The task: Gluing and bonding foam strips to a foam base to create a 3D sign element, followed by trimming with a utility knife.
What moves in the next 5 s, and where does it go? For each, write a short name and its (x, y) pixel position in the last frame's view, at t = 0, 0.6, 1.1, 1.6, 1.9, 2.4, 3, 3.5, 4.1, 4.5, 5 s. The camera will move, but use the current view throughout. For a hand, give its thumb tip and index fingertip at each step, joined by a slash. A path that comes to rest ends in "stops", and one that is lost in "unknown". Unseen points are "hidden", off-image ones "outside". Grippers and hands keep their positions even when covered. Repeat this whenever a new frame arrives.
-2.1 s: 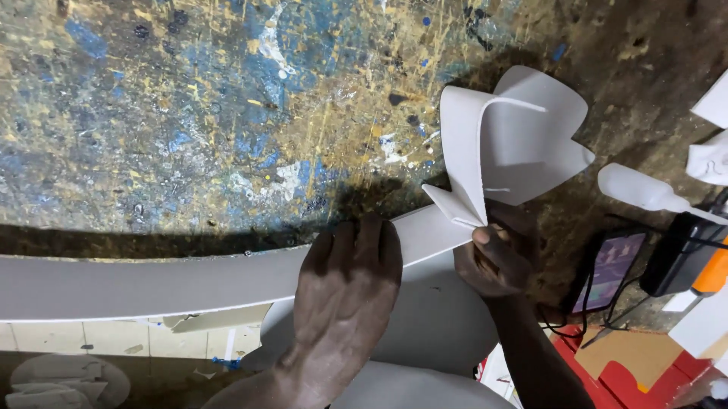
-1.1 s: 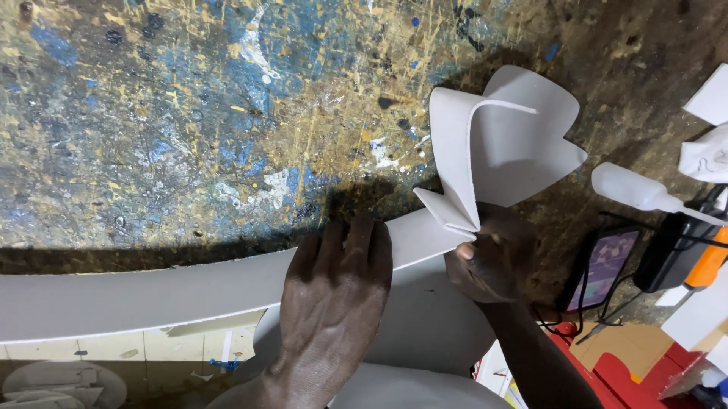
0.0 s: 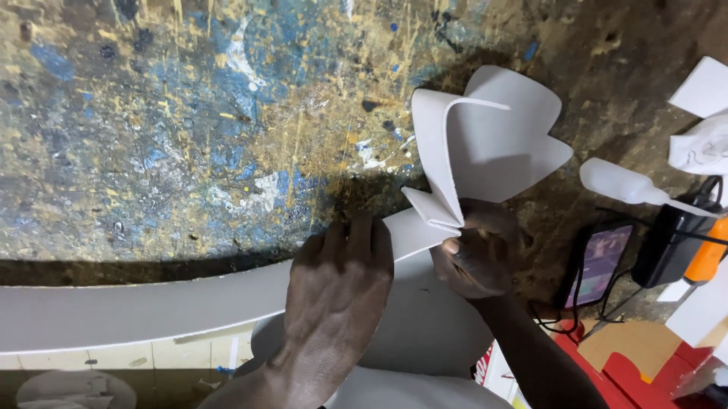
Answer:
white bag-shaped foam base: (421, 307) (415, 302) (408, 291) (404, 278) (403, 279) (408, 273) stops
long white foam strip: (205, 307) (199, 312) (139, 339) (106, 371) (101, 376) (97, 346) (105, 370) (110, 372) (117, 339) (119, 339) (112, 341)
white glue bottle: (620, 183) (620, 183) (620, 183) (620, 183) (620, 183) (620, 183) (622, 178) (509, 252) (475, 273) (467, 275) (457, 266)
left hand: (349, 250)/(369, 242) (357, 244)/(379, 241) (367, 235)/(380, 218) (374, 228)/(378, 195) (374, 226)/(374, 199) (374, 226)/(373, 202) (366, 229)/(390, 190) (393, 222)/(380, 204) (386, 210)/(373, 195) (380, 215)/(373, 198) (378, 214)/(372, 199)
right hand: (445, 245)/(444, 237) (444, 240)/(448, 226) (437, 227)/(442, 237) (461, 240)/(447, 243) (470, 249)/(445, 249) (487, 254)/(473, 252) (586, 184)/(674, 176) (497, 271)/(527, 242) (463, 281)/(483, 259) (451, 277)/(477, 267) (442, 272)/(471, 263)

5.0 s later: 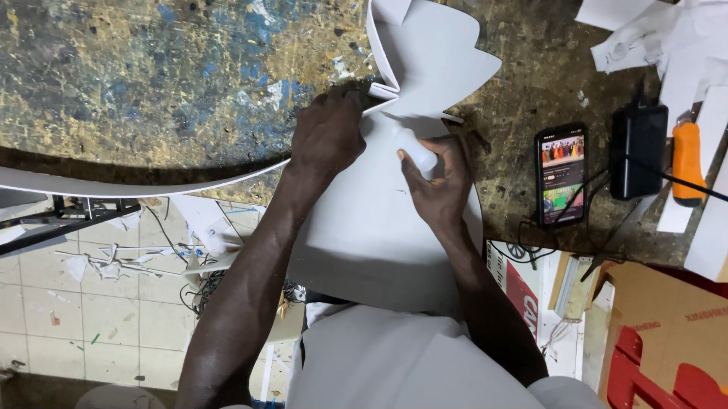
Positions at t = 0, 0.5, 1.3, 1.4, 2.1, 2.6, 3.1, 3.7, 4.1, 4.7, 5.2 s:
white bag-shaped foam base: (389, 189) (389, 189) (389, 189) (389, 189) (389, 189) (389, 189) (389, 189) (409, 196) (400, 206) (404, 203) (403, 201)
long white foam strip: (171, 190) (173, 189) (160, 191) (163, 191) (163, 186) (155, 177) (180, 165) (187, 164) (165, 158) (156, 157) (188, 164)
white glue bottle: (415, 150) (412, 155) (408, 155) (399, 158) (451, 141) (461, 143) (474, 157) (467, 138) (459, 144) (434, 139) (436, 139)
left hand: (358, 125)/(354, 116) (361, 121)/(356, 112) (357, 125)/(358, 109) (358, 126)/(359, 110) (357, 126)/(355, 111) (361, 125)/(359, 111) (396, 126)/(395, 105) (403, 131)/(404, 108) (406, 121)/(408, 103) (405, 123)/(407, 98) (385, 130)/(397, 110)
right hand: (401, 149)/(421, 139) (399, 149)/(419, 140) (392, 156)/(414, 147) (386, 159)/(407, 150) (441, 142)/(464, 137) (449, 151)/(470, 124) (460, 161)/(482, 140) (452, 141)/(471, 119) (441, 145)/(456, 119) (414, 140)/(431, 120) (415, 140)/(432, 120)

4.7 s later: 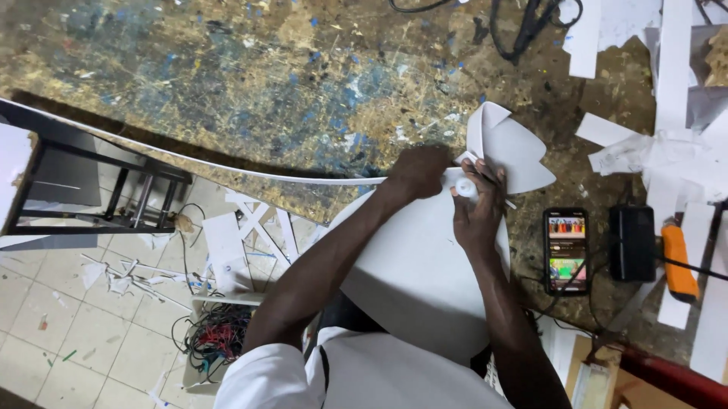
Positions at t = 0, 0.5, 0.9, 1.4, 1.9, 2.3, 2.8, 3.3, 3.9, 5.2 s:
white bag-shaped foam base: (428, 248) (431, 245) (442, 238) (440, 239) stops
long white foam strip: (239, 170) (261, 181) (258, 179) (260, 169) (280, 161) stops
white glue bottle: (465, 189) (467, 188) (496, 194) (490, 200) (491, 200) (521, 225) (560, 271) (559, 280) (496, 258) (436, 247)
orange utility knife: (678, 260) (678, 260) (678, 260) (678, 260) (678, 260) (678, 260) (678, 260) (664, 246) (546, 254) (461, 251)
left hand: (441, 179)/(445, 163) (425, 182)/(435, 170) (429, 180)/(435, 169) (433, 179)/(435, 170) (461, 182)/(460, 155) (538, 222)/(538, 226) (581, 267)/(568, 274) (579, 275)/(556, 288) (511, 242)/(521, 240) (425, 217)/(456, 212)
right hand: (450, 186)/(465, 173) (450, 186)/(465, 173) (483, 190)/(501, 176) (480, 199)/(494, 186) (480, 199)/(486, 191) (522, 310)/(528, 262) (713, 300)/outside (662, 260)/(685, 244) (554, 259)/(557, 237) (441, 252)/(439, 236)

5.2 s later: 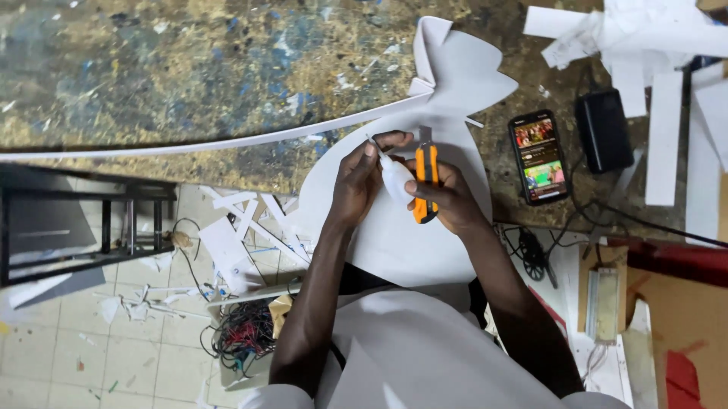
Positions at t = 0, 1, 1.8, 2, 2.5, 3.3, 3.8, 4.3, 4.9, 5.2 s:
white glue bottle: (396, 180) (344, 189) (450, 199) (488, 224) (556, 250) (563, 228) (360, 167) (146, 156) outside outside
orange utility knife: (425, 180) (373, 189) (483, 222) (533, 249) (581, 300) (567, 288) (538, 212) (301, 89) (69, 28) (78, 116)
black cable: (574, 210) (574, 210) (574, 210) (574, 210) (596, 329) (557, 296) (440, 247) (329, 181) (244, 72) (199, 67)
left hand: (371, 148)/(404, 137) (304, 166)/(347, 153) (461, 211)/(465, 217) (499, 230)/(506, 233) (562, 257)/(566, 266) (563, 223)/(596, 253) (347, 172)/(390, 172) (126, 162)/(162, 138) outside outside
right hand: (403, 184)/(401, 170) (349, 192)/(353, 183) (464, 215)/(468, 205) (515, 238)/(526, 229) (571, 283)/(575, 281) (572, 271)/(581, 269) (518, 192)/(530, 190) (270, 78)/(284, 65) (37, 38)/(56, 27) (61, 122)/(40, 107)

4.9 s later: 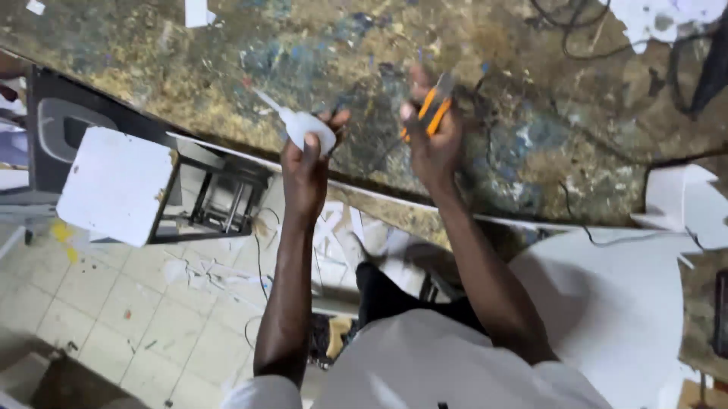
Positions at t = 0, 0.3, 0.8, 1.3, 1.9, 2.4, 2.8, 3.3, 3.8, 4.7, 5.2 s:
white glue bottle: (306, 130) (270, 95) (202, 49) outside outside outside (418, 86) (438, 97) stops
white glue bottle: hidden outside outside outside outside outside (449, 103) (463, 154) (462, 208) (411, 280) (408, 278)
orange utility knife: (429, 111) (375, 170) (313, 106) (269, 39) outside (347, 37) (446, 155) (469, 194) (491, 239) (443, 287) (443, 277)
black cable: (472, 148) (402, 115) (557, 234) stops
short white foam offcut: (196, 13) (196, 13) (196, 13) (196, 13) outside (230, 6) stops
left hand: (315, 139)/(333, 123) (269, 91)/(294, 79) (213, 40)/(221, 37) outside outside outside (423, 97)/(421, 85) (448, 113)/(458, 106) (467, 188)/(478, 185) (431, 260)/(441, 251) (431, 257)/(438, 249)
right hand: (407, 114)/(421, 108) (347, 163)/(341, 148) (270, 84)/(282, 80) (224, 9)/(237, 14) outside outside (420, 129)/(427, 134) (455, 181)/(456, 165) (479, 227)/(477, 206) (446, 284)/(440, 278) (452, 277)/(439, 269)

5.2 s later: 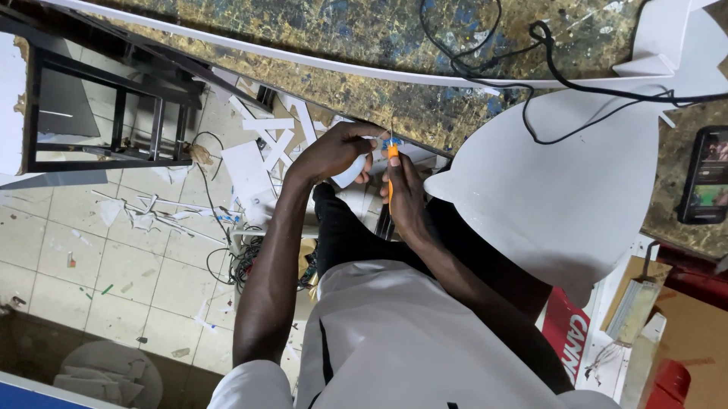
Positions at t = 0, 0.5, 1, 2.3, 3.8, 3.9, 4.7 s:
long white foam strip: (313, 62) (313, 62) (313, 62) (313, 62) (345, 56) (341, 48) (499, 100)
white glue bottle: (349, 170) (349, 172) (347, 163) (511, 23) (627, 163) (637, 163) outside
orange utility knife: (392, 168) (392, 159) (382, 192) outside stops
black cable: (527, 91) (527, 91) (527, 91) (616, 75) (645, 127) (645, 127) (717, 141)
left hand: (373, 141)/(383, 132) (371, 138)/(380, 130) (369, 134)/(386, 137) (519, 6)/(529, 16) (526, 84)/(512, 51) (513, 79)/(512, 39) (656, 137)/(685, 143)
right hand: (397, 159)/(384, 155) (392, 160)/(386, 151) (399, 177)/(370, 182) (676, 62)/(677, 74) (606, 174)/(611, 147) (614, 174)/(617, 143) outside

